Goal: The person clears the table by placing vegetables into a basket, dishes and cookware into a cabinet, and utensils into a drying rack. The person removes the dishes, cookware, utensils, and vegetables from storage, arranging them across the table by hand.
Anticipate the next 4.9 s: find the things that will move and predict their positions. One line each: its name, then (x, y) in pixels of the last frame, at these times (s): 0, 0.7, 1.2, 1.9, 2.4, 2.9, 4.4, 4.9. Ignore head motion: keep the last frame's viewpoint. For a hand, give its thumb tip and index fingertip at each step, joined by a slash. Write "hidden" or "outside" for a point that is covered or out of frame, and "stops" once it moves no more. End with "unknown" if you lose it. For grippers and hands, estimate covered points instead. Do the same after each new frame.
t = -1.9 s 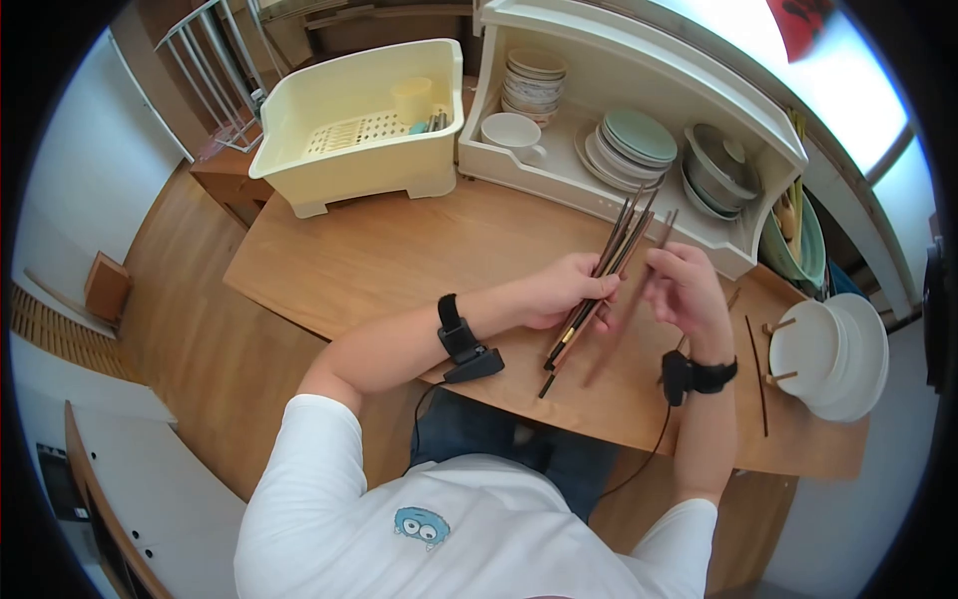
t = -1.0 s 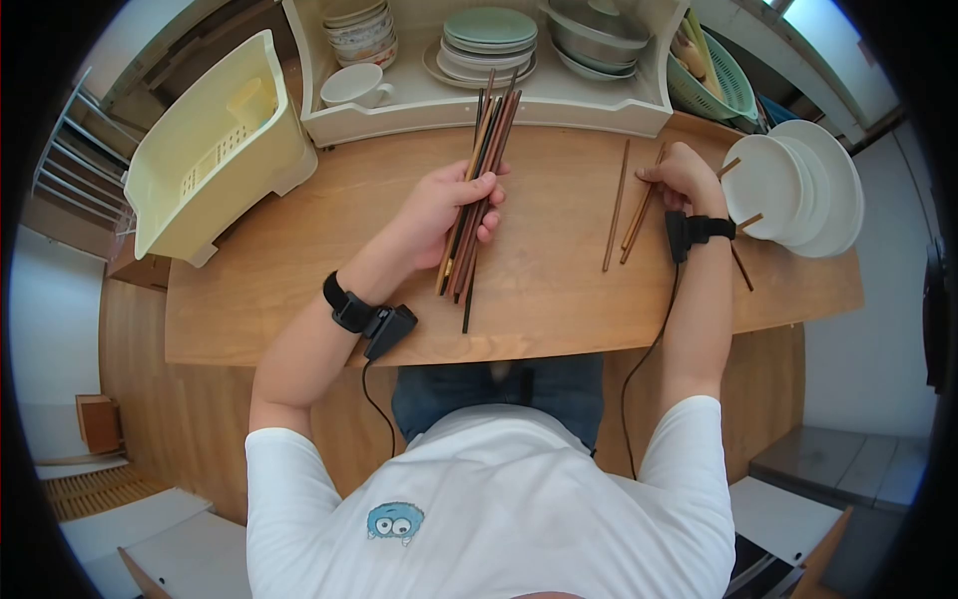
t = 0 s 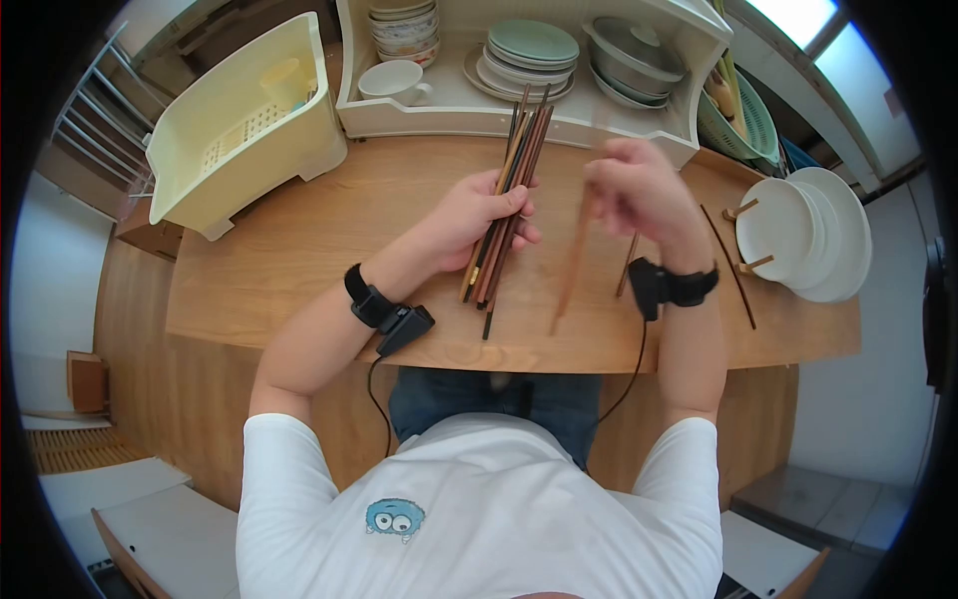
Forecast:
bundle of chopsticks: (507, 201) (506, 200) (500, 197) (511, 199) (509, 198) (493, 178) (541, 135) (545, 145)
brown wooden chopstick: (629, 258) (629, 258) (652, 241) (559, 212) hidden hidden hidden hidden
dark brown chopstick: (730, 265) (730, 265) (730, 265) (730, 265) (726, 255) (695, 226) hidden hidden
left hand: (522, 188)/(536, 188) (536, 191)/(539, 186) (528, 177)/(515, 194) (529, 177)/(532, 196) (537, 181)/(521, 198) (528, 177)/(521, 189) (562, 180)/(554, 155) (563, 192)/(561, 165)
right hand: (589, 167)/(591, 180) (625, 166)/(647, 193) (649, 208)/(663, 218) (536, 162)/(539, 178) (727, 221)/(730, 215) (698, 170)/(698, 173) (506, 87)/(519, 99) (510, 83)/(531, 111)

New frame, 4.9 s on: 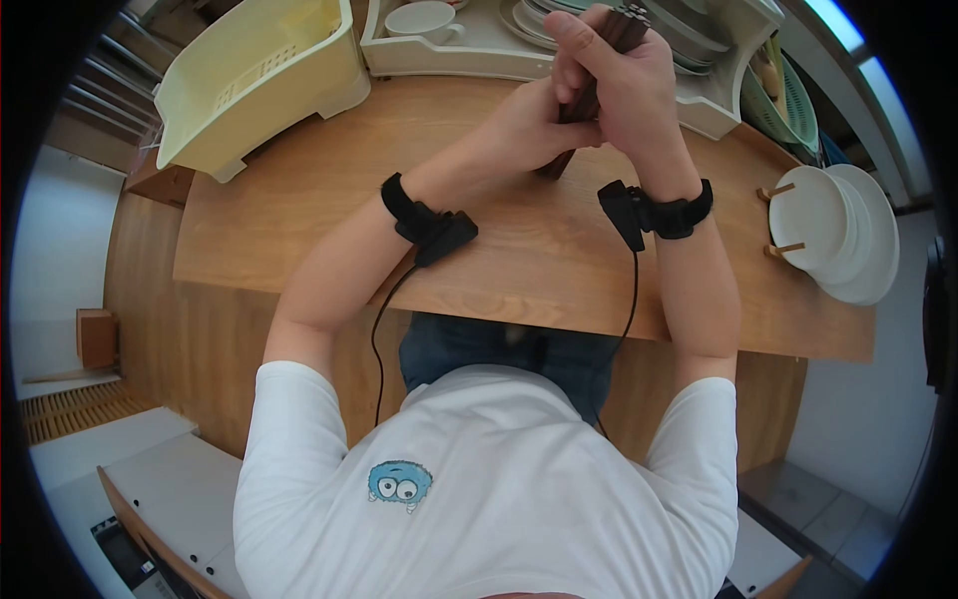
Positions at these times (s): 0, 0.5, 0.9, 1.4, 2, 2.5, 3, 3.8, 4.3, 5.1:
bundle of chopsticks: (588, 90) (586, 103) outside (245, 55) (259, 77) stops
left hand: (603, 142)/(602, 115) (584, 151)/(572, 130) outside (226, 80)/(232, 61) (245, 97)/(248, 75) (246, 94)/(248, 75) outside (526, 89)/(503, 104) stops
right hand: (558, 20)/(579, 51) (580, 28)/(596, 66) outside (631, 9)/(618, 26) (605, 25)/(601, 39) (592, 29)/(592, 42) (607, 35)/(604, 44) (652, 116)/(656, 134) (653, 120)/(657, 139) (645, 89)/(646, 108)

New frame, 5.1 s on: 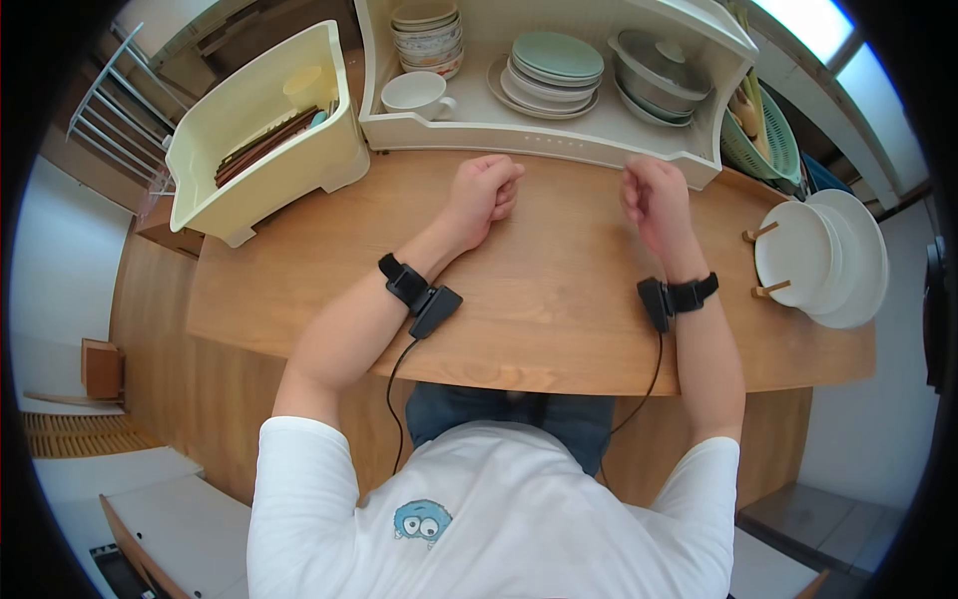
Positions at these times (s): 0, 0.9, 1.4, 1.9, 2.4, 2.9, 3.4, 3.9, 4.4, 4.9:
light blue saucer: (557, 55) (557, 56) (563, 56) (538, 168) (530, 202) (535, 209) stops
white saucer: hidden hidden hidden (561, 62) (561, 62) (561, 62) (562, 64) (644, 199) (639, 214) (631, 220)
left hand: (520, 166)/(499, 183) (518, 157)/(502, 177) (518, 156)/(504, 176) (476, 132)/(490, 139) (490, 166)/(490, 169) (487, 171)/(482, 177) (489, 165)/(484, 173) (488, 167)/(485, 174) (487, 164)/(486, 173) (492, 169)/(494, 180)
right hand: (631, 160)/(633, 179) (592, 72)/(590, 79) (597, 64)/(598, 71) (592, 172)/(603, 190) (573, 203)/(586, 221) (606, 91)/(613, 115) (607, 81)/(605, 89) (688, 218)/(689, 231) (677, 230)/(682, 244) (610, 100)/(622, 122)

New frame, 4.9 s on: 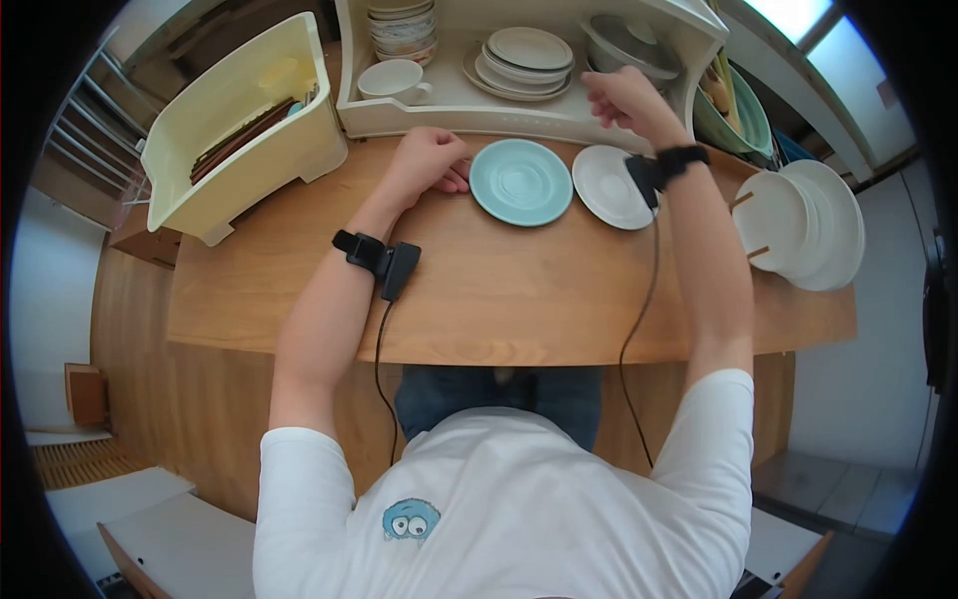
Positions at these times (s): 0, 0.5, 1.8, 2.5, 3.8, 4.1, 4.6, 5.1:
small white plate with thin rim line: (528, 48) (528, 46) (510, 72) (421, 165) (422, 178) stops
silver-rimmed plate: hidden hidden hidden (529, 55) (530, 178) (523, 195) stops
left hand: (469, 148)/(470, 160) (467, 147)/(467, 156) (415, 87)/(431, 106) (385, 140)/(390, 148) (395, 133)/(380, 146) stops
right hand: (582, 79)/(594, 99) (564, 61)/(565, 69) (564, 66)/(572, 72) (565, 64)/(570, 81) (566, 157)/(577, 161) (560, 170)/(565, 174) (561, 164)/(579, 165) (554, 68)/(557, 80)

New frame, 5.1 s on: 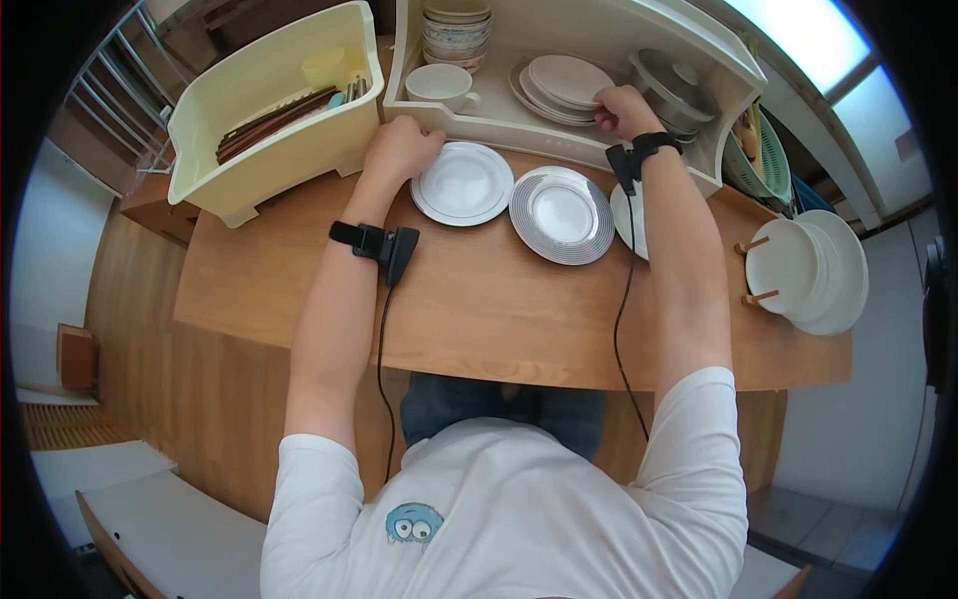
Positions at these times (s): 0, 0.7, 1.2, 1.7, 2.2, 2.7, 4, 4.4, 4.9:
shallow white bowl: (570, 81) (657, 190) (653, 213) (643, 207) stops
shallow white bowl: hidden (571, 88) (571, 88) (561, 82) (528, 95) (461, 166) stops
plain white plate: hidden hidden hidden hidden hidden (559, 91) (554, 87) (558, 91) (557, 138)
left hand: (439, 138)/(419, 147) (440, 136)/(419, 149) (440, 135)/(418, 149) (433, 133)/(417, 146) (420, 123)/(418, 139) (418, 110)/(419, 137) (425, 114)/(419, 138) stops
right hand: (594, 96)/(594, 108) (685, 192)/(694, 211) (673, 214)/(691, 235) (587, 95)/(588, 108) (573, 102)/(581, 107) (509, 161)/(520, 168) (566, 111)/(563, 111) (573, 97)/(569, 93) (604, 149)/(609, 143)

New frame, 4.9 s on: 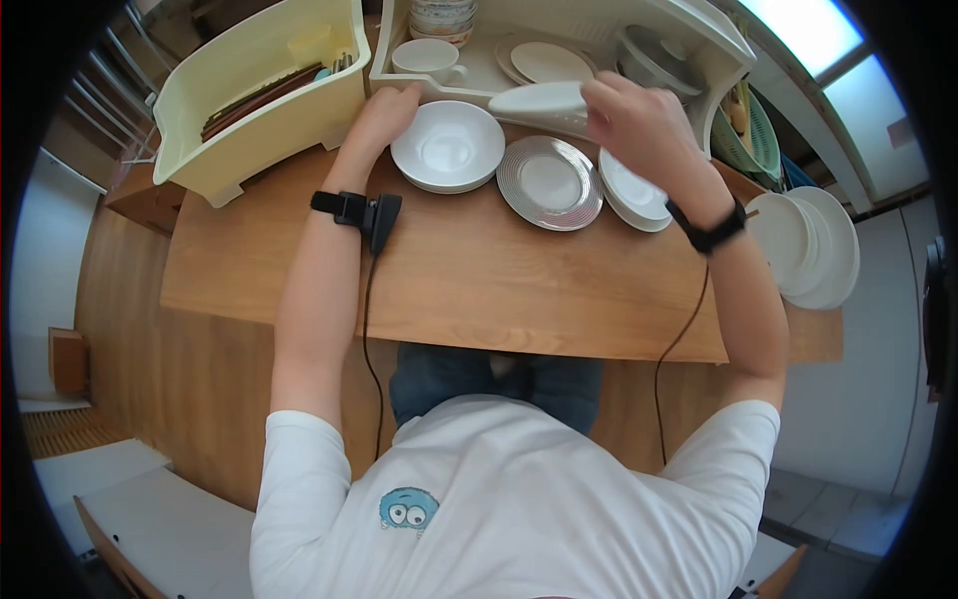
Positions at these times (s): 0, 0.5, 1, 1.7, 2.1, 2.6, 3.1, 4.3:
plain white plate: (548, 105) (466, 270) (459, 248) stops
large white plate: (775, 240) (775, 240) (775, 240) (781, 237) (714, 253) (595, 290) (573, 290) (555, 290)
large white plate: hidden hidden hidden hidden (805, 256) (805, 256) (805, 256) (667, 300)
right hand: (596, 115)/(601, 108) (525, 318)/(531, 310) (534, 290)/(535, 280) (808, 206)/(808, 204) (746, 231)/(743, 224) (624, 261)/(619, 259) (624, 273)/(639, 286) (666, 260)/(659, 259)

